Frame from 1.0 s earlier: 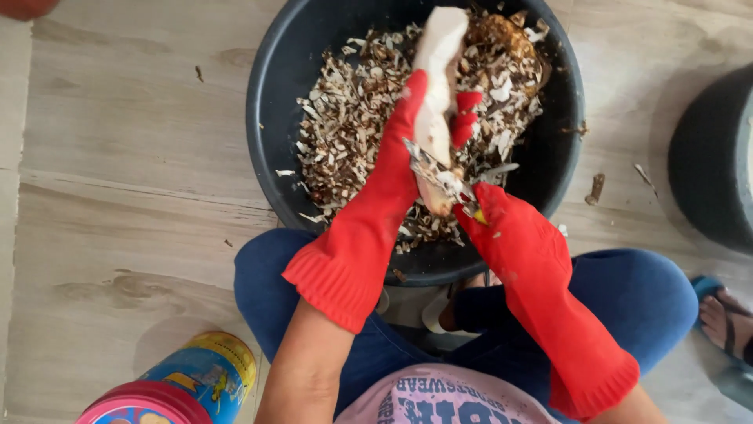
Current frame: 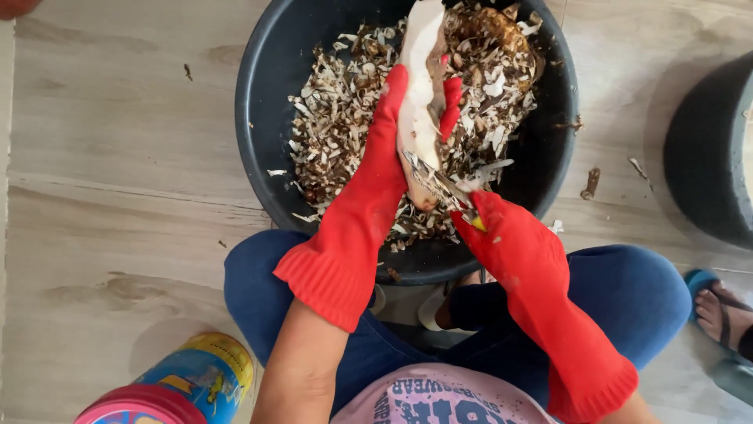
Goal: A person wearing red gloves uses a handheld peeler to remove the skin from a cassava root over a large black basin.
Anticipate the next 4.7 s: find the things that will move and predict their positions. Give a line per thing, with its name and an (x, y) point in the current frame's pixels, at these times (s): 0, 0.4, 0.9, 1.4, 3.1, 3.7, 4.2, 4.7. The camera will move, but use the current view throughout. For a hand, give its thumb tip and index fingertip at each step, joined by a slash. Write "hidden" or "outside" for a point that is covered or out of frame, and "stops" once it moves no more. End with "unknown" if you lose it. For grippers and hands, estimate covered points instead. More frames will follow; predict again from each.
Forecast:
partly peeled cassava root: (422, 102) (444, 134) (439, 130) (412, 101) (453, 133) (435, 117) (446, 127) (448, 131)
metal peeler with yellow handle: (449, 192) (454, 154) (491, 107) (443, 216) (445, 166) (471, 193) (460, 156) (451, 168)
left hand: (392, 72)/(438, 66) (408, 114)/(458, 107) (406, 98)/(459, 96) (382, 79)/(428, 59) (482, 162)/(481, 189) (406, 85)/(465, 77) (426, 100)/(474, 86) (434, 94)/(485, 100)
right hand: (442, 222)/(469, 201) (457, 169)/(470, 146) (477, 151)/(484, 158) (463, 237)/(467, 226) (472, 196)/(485, 195) (465, 204)/(472, 204) (472, 177)/(475, 172) (467, 182)/(475, 164)

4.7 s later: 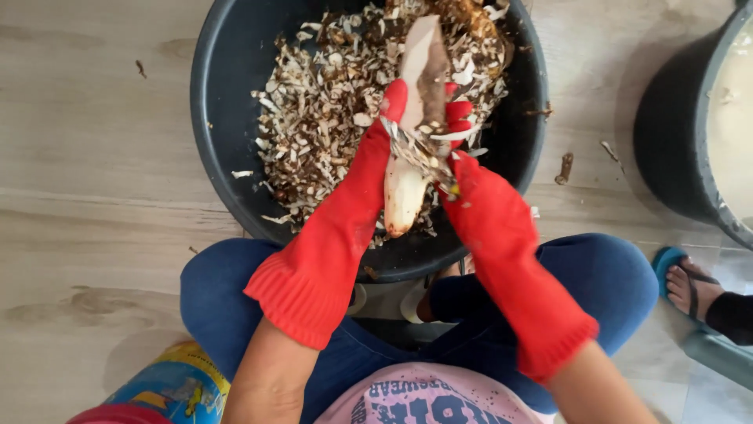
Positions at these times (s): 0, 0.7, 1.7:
partly peeled cassava root: (415, 124) (399, 121) (395, 138)
metal peeler with yellow handle: (424, 161) (437, 133) (404, 136)
left hand: (398, 86)/(452, 90) (365, 102)/(394, 90) (377, 127)/(387, 109)
right hand: (439, 176)/(448, 156) (429, 156)/(433, 139) (426, 139)/(428, 153)

